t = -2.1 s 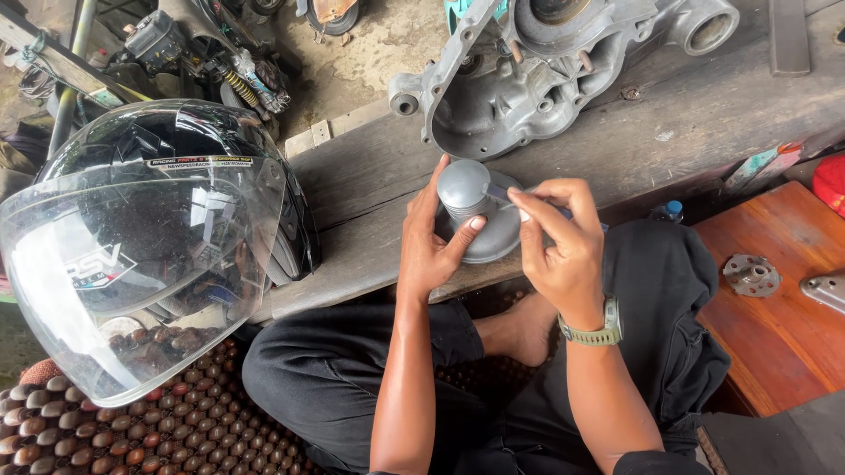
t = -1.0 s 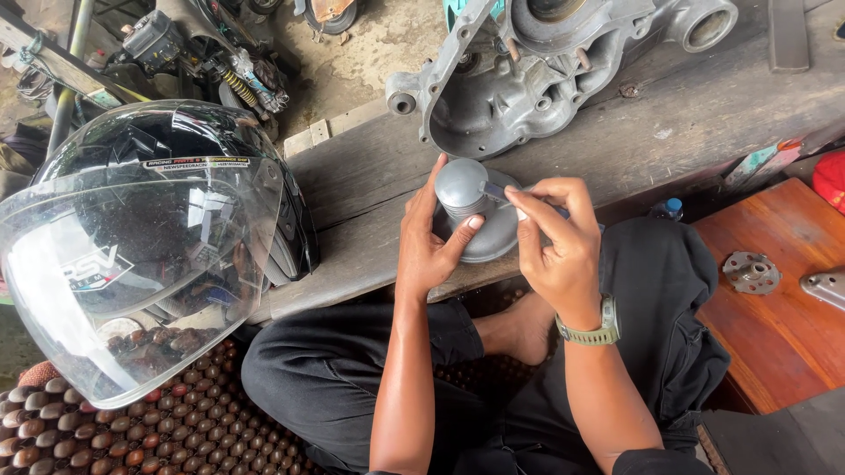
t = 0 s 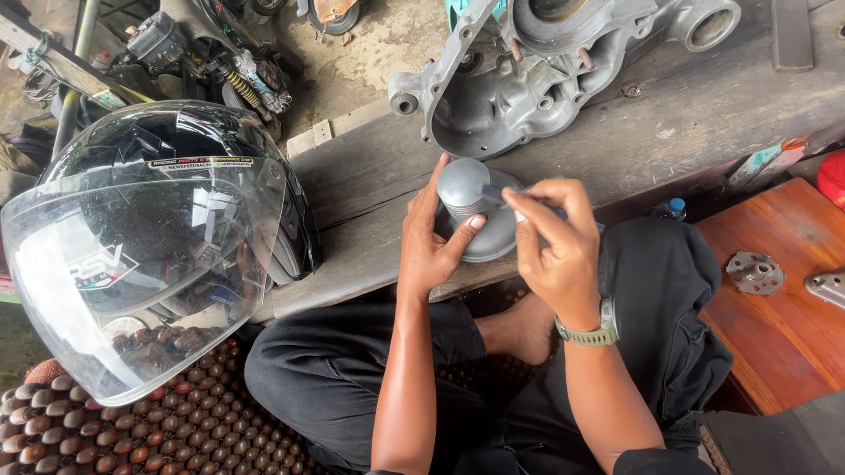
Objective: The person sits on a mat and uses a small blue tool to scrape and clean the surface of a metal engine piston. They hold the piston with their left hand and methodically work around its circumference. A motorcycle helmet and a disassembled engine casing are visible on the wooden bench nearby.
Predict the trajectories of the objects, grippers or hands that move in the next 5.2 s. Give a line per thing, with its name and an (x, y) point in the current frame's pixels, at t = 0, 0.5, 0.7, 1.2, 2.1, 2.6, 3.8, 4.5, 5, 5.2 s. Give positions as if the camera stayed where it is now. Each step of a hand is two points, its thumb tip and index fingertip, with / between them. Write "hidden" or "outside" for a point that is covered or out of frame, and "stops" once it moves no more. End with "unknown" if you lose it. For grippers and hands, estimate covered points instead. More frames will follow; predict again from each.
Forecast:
right hand: (527, 206)/(505, 190) (526, 209)/(502, 193) (522, 212)/(500, 196) (524, 209)/(502, 193) (527, 208)/(506, 194) (526, 211)/(504, 195) (528, 207)/(508, 188) (518, 214)/(496, 200) (531, 206)/(509, 191) (519, 215)/(493, 203)

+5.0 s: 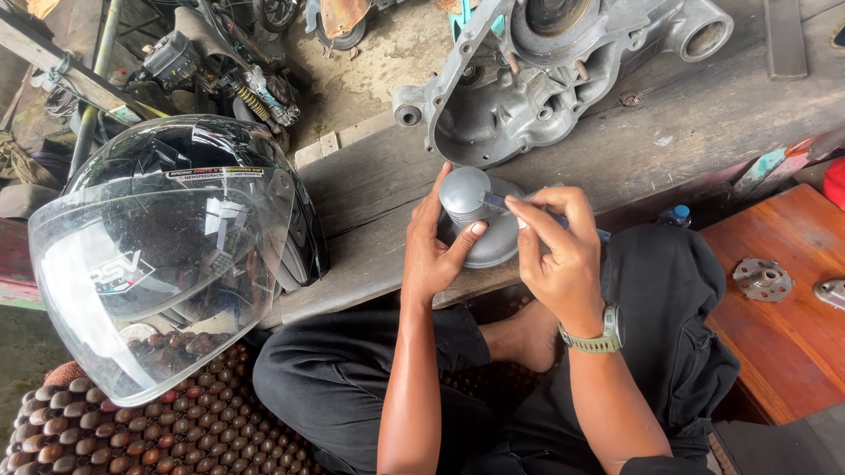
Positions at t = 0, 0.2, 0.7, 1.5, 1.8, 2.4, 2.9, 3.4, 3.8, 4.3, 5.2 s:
small blue scraping tool: (544, 216) (532, 220) (545, 217) (538, 220) (537, 222) (544, 219) (544, 216) (555, 211) (561, 211) (571, 206) (540, 221)
right hand: (529, 214)/(507, 200) (517, 222)/(492, 211) (529, 215)/(507, 201) (521, 219)/(498, 208) (517, 224)/(494, 213) (526, 215)/(504, 203) (529, 212)/(507, 200) (541, 208)/(521, 192) (548, 207)/(527, 191) (558, 202)/(538, 185) (522, 218)/(500, 203)

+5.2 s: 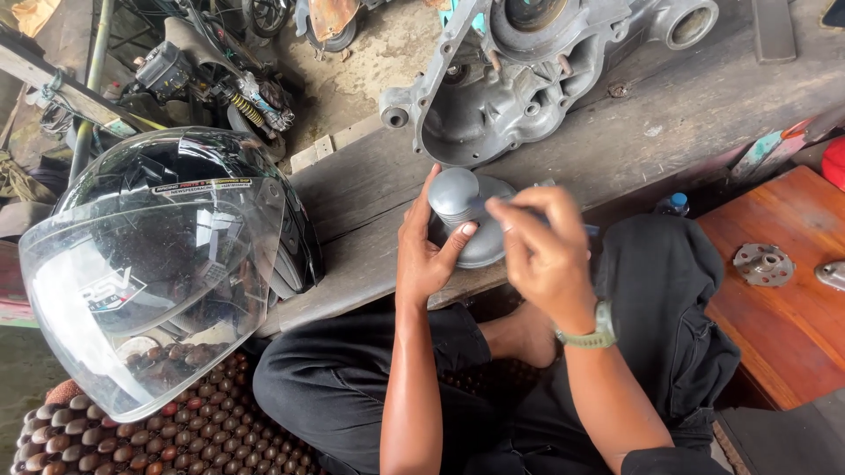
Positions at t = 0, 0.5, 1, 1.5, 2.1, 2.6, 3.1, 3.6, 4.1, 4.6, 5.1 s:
small blue scraping tool: (528, 218) (520, 222) (519, 225) (513, 229) (523, 223) (526, 222) (522, 222) (521, 219) (524, 221) (521, 224) (530, 222)
right hand: (511, 216)/(487, 202) (501, 225)/(475, 214) (500, 229)/(473, 219) (496, 233)/(469, 222) (508, 222)/(484, 212) (507, 221)/(483, 210) (504, 223)/(480, 213) (503, 223)/(479, 216) (504, 222)/(480, 214) (501, 224)/(476, 218) (513, 221)/(485, 210)

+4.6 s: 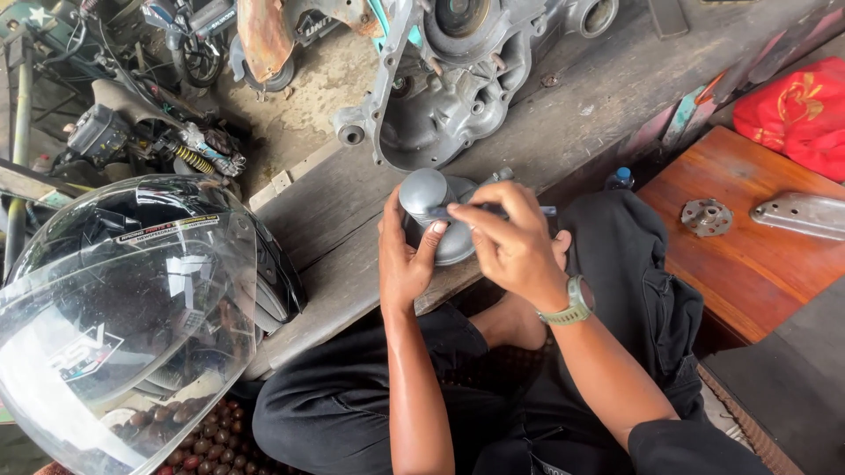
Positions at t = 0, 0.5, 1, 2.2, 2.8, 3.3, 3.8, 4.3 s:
small blue scraping tool: (491, 211) (500, 208) (493, 211) (519, 197) (518, 203) (516, 200) (521, 196) (510, 201)
right hand: (473, 215)/(449, 213) (483, 210)/(456, 203) (474, 216)/(452, 214) (500, 200)/(477, 191) (497, 208)/(473, 200) (498, 207)/(474, 197) (503, 203)/(482, 192) (493, 209)/(471, 199)

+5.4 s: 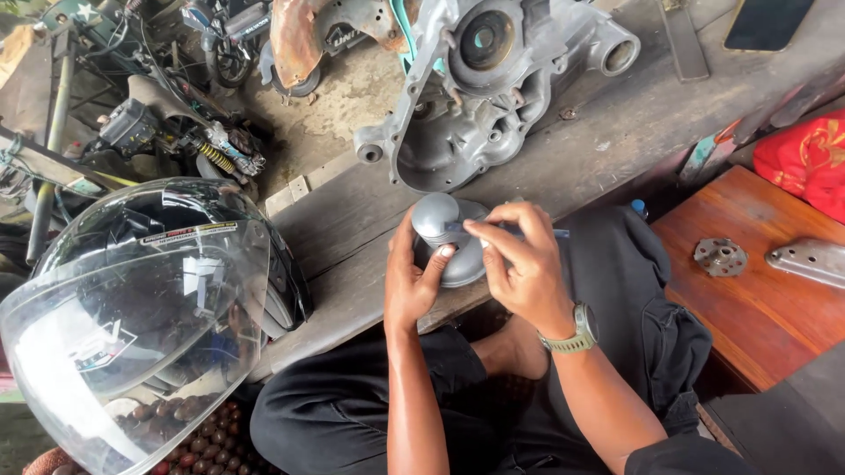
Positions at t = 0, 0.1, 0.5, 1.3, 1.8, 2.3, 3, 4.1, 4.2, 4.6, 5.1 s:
right hand: (488, 237)/(465, 227) (476, 245)/(452, 239) (485, 234)/(461, 227) (494, 230)/(470, 221) (492, 230)/(468, 221) (482, 240)/(460, 235) (495, 227)/(473, 218) (490, 233)/(465, 225) (495, 229)/(473, 220) stops

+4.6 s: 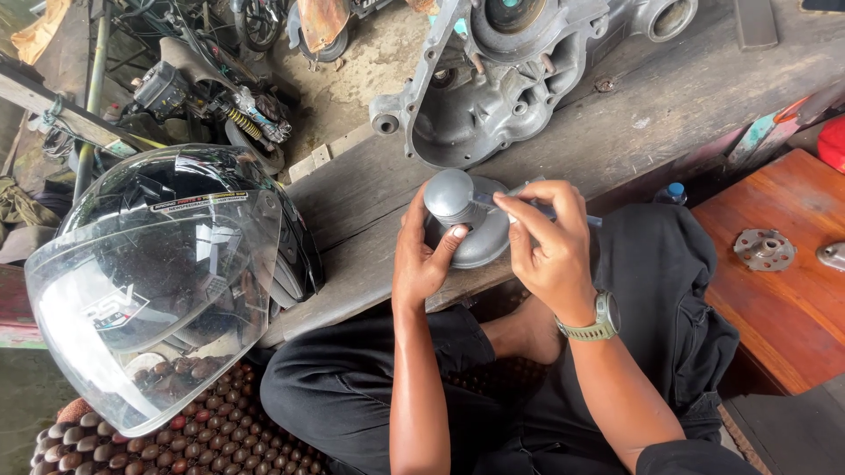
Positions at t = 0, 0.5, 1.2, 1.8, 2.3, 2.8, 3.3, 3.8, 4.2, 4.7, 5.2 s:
small blue scraping tool: (535, 210) (534, 210) (512, 220) (526, 214) stops
right hand: (518, 210)/(494, 199) (516, 209)/(493, 201) (495, 226)/(469, 220) (508, 215)/(482, 209) (515, 209)/(489, 200) (517, 208)/(493, 200) (517, 209)/(493, 200) (515, 213)/(491, 204) (518, 212)/(494, 202) (515, 214)/(491, 205) (510, 215)/(487, 206)

